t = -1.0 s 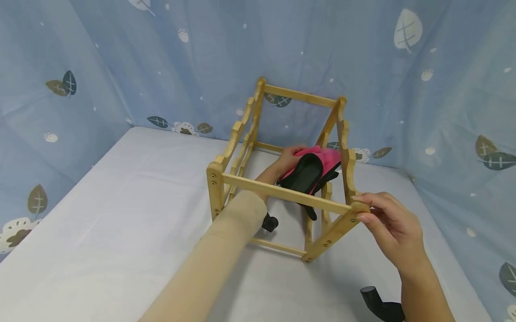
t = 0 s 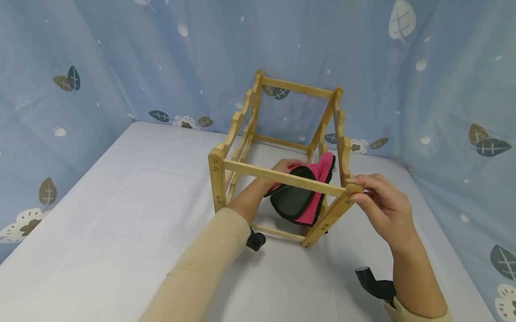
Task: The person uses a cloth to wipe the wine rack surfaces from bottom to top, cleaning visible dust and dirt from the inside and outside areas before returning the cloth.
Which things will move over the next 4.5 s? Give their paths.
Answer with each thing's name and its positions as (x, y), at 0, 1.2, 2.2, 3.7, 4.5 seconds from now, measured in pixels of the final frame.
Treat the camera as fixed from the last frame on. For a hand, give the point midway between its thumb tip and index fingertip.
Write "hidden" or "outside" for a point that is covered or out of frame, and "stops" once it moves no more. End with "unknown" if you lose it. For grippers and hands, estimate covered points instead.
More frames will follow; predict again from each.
pink and dark gray cloth: (303, 192) (282, 235) (285, 213) (293, 201) (300, 174)
left hand: (306, 170) (308, 215) (300, 199) (300, 176) (297, 154)

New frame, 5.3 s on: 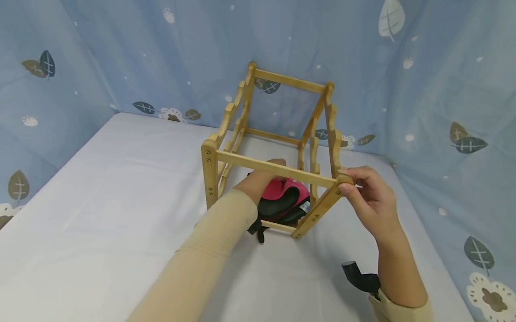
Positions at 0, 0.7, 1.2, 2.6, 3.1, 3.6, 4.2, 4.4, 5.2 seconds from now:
wooden wine rack: (276, 151) (275, 152) (276, 151) (298, 163) (295, 164) (283, 154) (272, 147) (272, 147) (281, 145)
pink and dark gray cloth: (282, 200) (275, 206) (228, 218) (141, 221) stops
left hand: (282, 178) (277, 194) (219, 199) (138, 194) (141, 194) stops
right hand: (342, 182) (342, 181) (340, 179) (356, 199) (319, 197) (246, 171) (298, 139) (357, 122) (373, 138)

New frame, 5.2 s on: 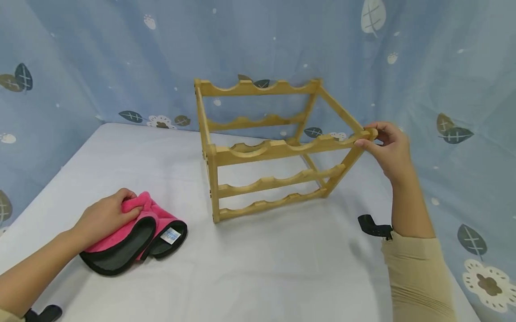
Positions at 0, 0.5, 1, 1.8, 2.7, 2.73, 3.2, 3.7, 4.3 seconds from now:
wooden wine rack: (272, 147) (281, 143) stops
pink and dark gray cloth: (134, 234) (140, 227) (174, 192) (205, 183) (212, 218) (214, 218) (240, 218) (287, 226) (328, 228)
left hand: (133, 208) (139, 199) (166, 170) (204, 161) (218, 197) (220, 197) (247, 199) (296, 207) (339, 205)
right hand: (362, 135) (366, 144) stops

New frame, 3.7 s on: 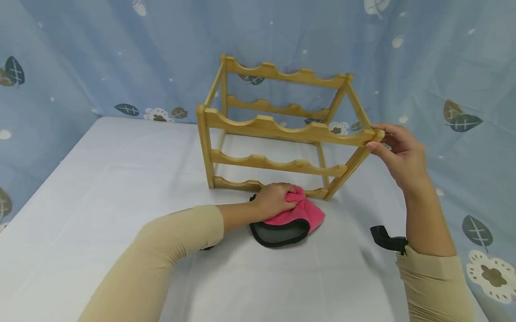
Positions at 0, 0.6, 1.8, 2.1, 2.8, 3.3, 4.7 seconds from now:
pink and dark gray cloth: (287, 219) (329, 222) (327, 173) (299, 168) (206, 157) (198, 178) (258, 191)
left hand: (296, 201) (340, 198) (338, 144) (302, 140) (193, 124) (194, 150) (266, 174)

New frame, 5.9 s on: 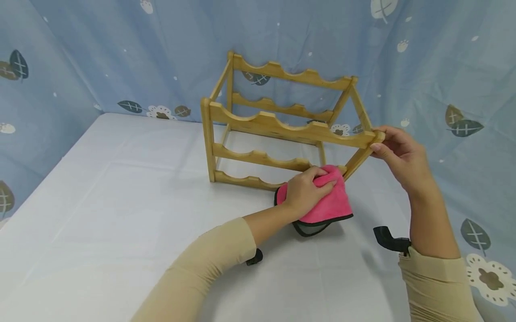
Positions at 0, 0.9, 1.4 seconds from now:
pink and dark gray cloth: (319, 201) (204, 181) (188, 153)
left hand: (331, 180) (191, 155) (181, 118)

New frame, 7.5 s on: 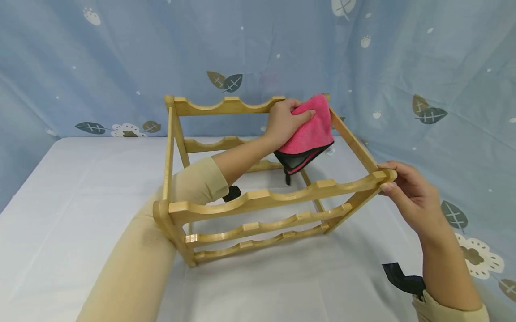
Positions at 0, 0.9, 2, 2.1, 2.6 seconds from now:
pink and dark gray cloth: (306, 135) (275, 170) (230, 187) (226, 189) (195, 192)
left hand: (313, 111) (279, 154) (245, 171) (239, 174) (190, 169)

